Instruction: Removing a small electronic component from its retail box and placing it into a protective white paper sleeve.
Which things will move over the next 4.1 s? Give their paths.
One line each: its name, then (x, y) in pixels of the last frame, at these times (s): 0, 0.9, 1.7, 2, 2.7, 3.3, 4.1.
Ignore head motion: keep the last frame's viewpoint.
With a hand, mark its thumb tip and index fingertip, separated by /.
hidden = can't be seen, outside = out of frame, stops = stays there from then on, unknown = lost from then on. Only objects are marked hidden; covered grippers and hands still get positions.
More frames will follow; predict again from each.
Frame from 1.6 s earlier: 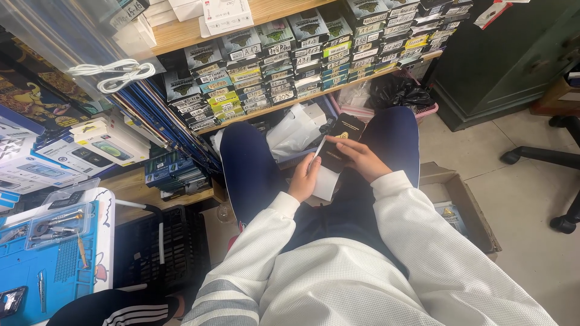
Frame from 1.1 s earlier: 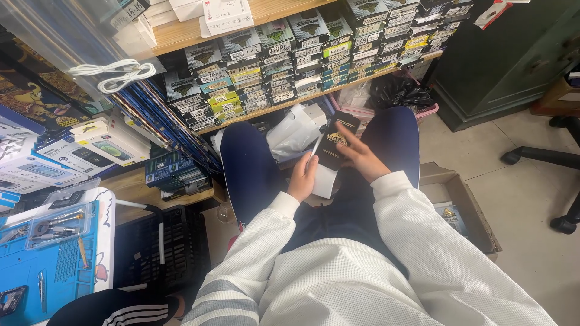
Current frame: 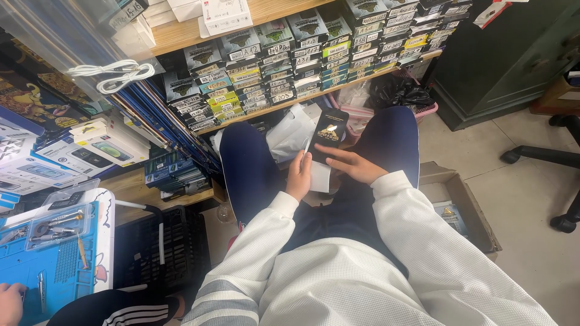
black screen protector with gold logo: (328, 136) (336, 141) stops
left hand: (309, 153)/(308, 150) (321, 154)/(317, 152) (321, 156)/(324, 155) (323, 157)/(321, 155) (319, 157)/(322, 156) (318, 157)/(319, 155) (324, 156)/(320, 152)
right hand: (327, 159)/(319, 148) (346, 137)/(347, 119) (350, 131)/(348, 114) (340, 138)/(345, 115) (333, 151)/(325, 145) (336, 142)/(338, 119) (344, 135)/(348, 114)

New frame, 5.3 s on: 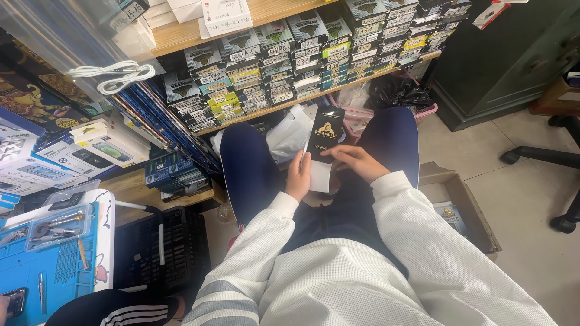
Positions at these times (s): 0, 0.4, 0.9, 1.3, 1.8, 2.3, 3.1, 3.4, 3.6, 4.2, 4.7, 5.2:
black screen protector with gold logo: (325, 134) (333, 137) (338, 141) (336, 139) (342, 144) (337, 140) (343, 143) (339, 139) (340, 139) (333, 147) (355, 125) (355, 123)
white paper sleeve: (319, 172) (322, 175) (323, 178) (322, 177) (324, 180) (323, 178) (324, 179) (324, 178) (325, 179) (321, 185) (324, 175) (323, 174)
left hand: (310, 151)/(307, 148) (317, 153)/(313, 150) (322, 156)/(318, 152) (315, 157)/(317, 152) (324, 157)/(322, 154) (317, 156)/(316, 153) (322, 157)/(323, 154) (320, 156)/(321, 153) (321, 157)/(324, 157) (321, 154)/(317, 155) (322, 157)/(322, 159) (320, 155)/(321, 160)
right hand: (333, 150)/(324, 155) (352, 132)/(344, 123) (346, 138)/(348, 118) (328, 160)/(318, 152) (350, 130)/(355, 108) (328, 159)/(320, 146) (349, 132)/(358, 109) (349, 137)/(350, 124) (350, 136)/(344, 133) (341, 144)/(338, 139) (365, 127)/(364, 123) (363, 128)/(366, 117)

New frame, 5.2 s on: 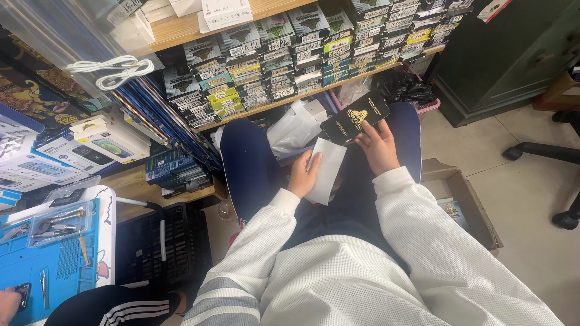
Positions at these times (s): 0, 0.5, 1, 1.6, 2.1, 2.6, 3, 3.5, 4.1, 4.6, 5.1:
black screen protector with gold logo: (356, 119) (359, 116) (353, 120) (348, 124) (333, 139) (334, 142) (331, 141) (331, 139) hidden hidden hidden
right hand: (364, 124)/(367, 113) (367, 123)/(374, 110) (360, 126)/(362, 114) (356, 128)/(354, 120) (339, 140)/(337, 133) (344, 138)/(345, 116) (341, 140)/(340, 124) (339, 142)/(337, 128) (338, 143)/(332, 138) (338, 145)/(333, 142) (336, 147)/(332, 141)

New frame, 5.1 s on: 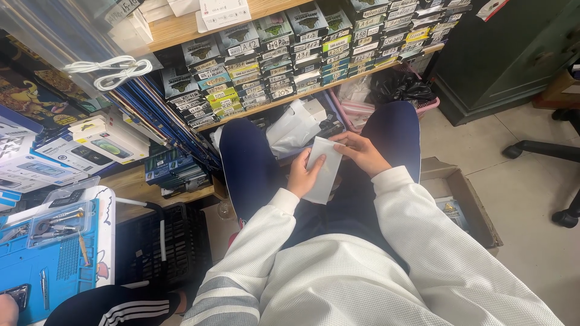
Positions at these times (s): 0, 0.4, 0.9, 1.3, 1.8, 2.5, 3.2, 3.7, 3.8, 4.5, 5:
white paper sleeve: (322, 169) (321, 169) (322, 169) (327, 161) (334, 172) (327, 159) (339, 155) (339, 154) (338, 154) (335, 156) (331, 158)
stack of white paper sleeves: hidden hidden hidden hidden hidden (412, 247) hidden hidden hidden (475, 219) (396, 166)
left hand: (326, 154)/(323, 157) (326, 153)/(323, 156) (325, 152)/(322, 156) (325, 154)/(323, 155) (333, 165)/(330, 165) (328, 152)/(323, 154) (339, 150)/(336, 152) (338, 148)/(335, 150) (337, 148)/(335, 149) (330, 152)/(331, 149) (329, 144)/(321, 144)
right hand: (336, 147)/(332, 140) (334, 148)/(330, 140) (333, 149)/(328, 139) (339, 139)/(335, 130) (446, 144)/(444, 138) (439, 241)/(438, 256) (437, 238)/(456, 238) (421, 212)/(452, 222) (424, 216)/(456, 223) (485, 227)/(514, 228) (410, 166)/(417, 118)

